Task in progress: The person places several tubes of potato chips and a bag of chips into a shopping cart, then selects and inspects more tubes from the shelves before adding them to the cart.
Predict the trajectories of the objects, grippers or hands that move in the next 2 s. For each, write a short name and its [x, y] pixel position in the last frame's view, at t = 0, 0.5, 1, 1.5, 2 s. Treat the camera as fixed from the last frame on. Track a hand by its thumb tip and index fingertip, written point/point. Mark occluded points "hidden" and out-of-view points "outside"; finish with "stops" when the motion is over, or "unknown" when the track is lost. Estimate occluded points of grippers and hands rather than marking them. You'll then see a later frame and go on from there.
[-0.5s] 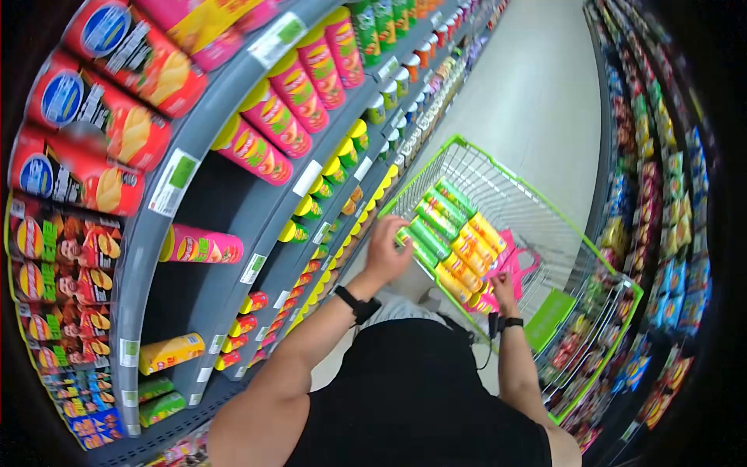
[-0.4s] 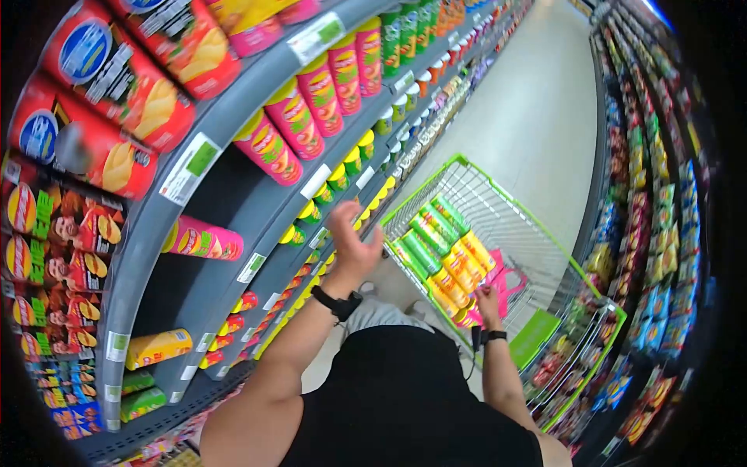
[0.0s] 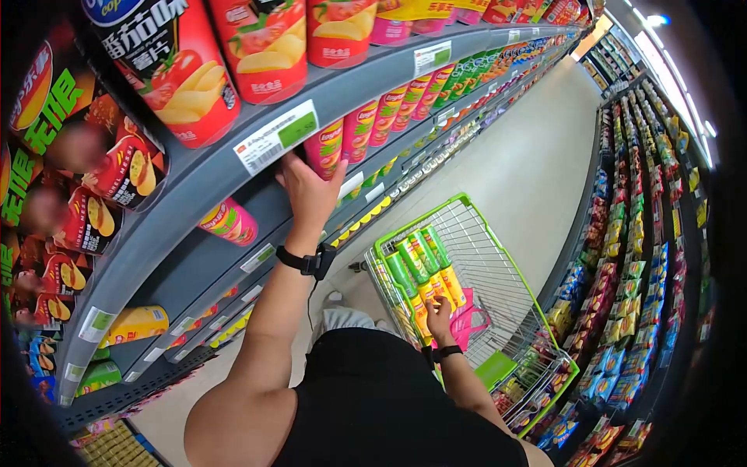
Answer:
pink Lay's chip tube with yellow lid: [324, 145] [345, 205] [459, 272] [471, 278] [468, 283]
left hand: [342, 163]/[292, 138] [343, 198]/[326, 177] [458, 312]/[460, 259] [475, 309]/[473, 272] [475, 307]/[472, 274]
right hand: [426, 301]/[435, 297] [405, 303]/[418, 294] [419, 304]/[418, 296] [418, 319]/[419, 316] [435, 306]/[439, 298]

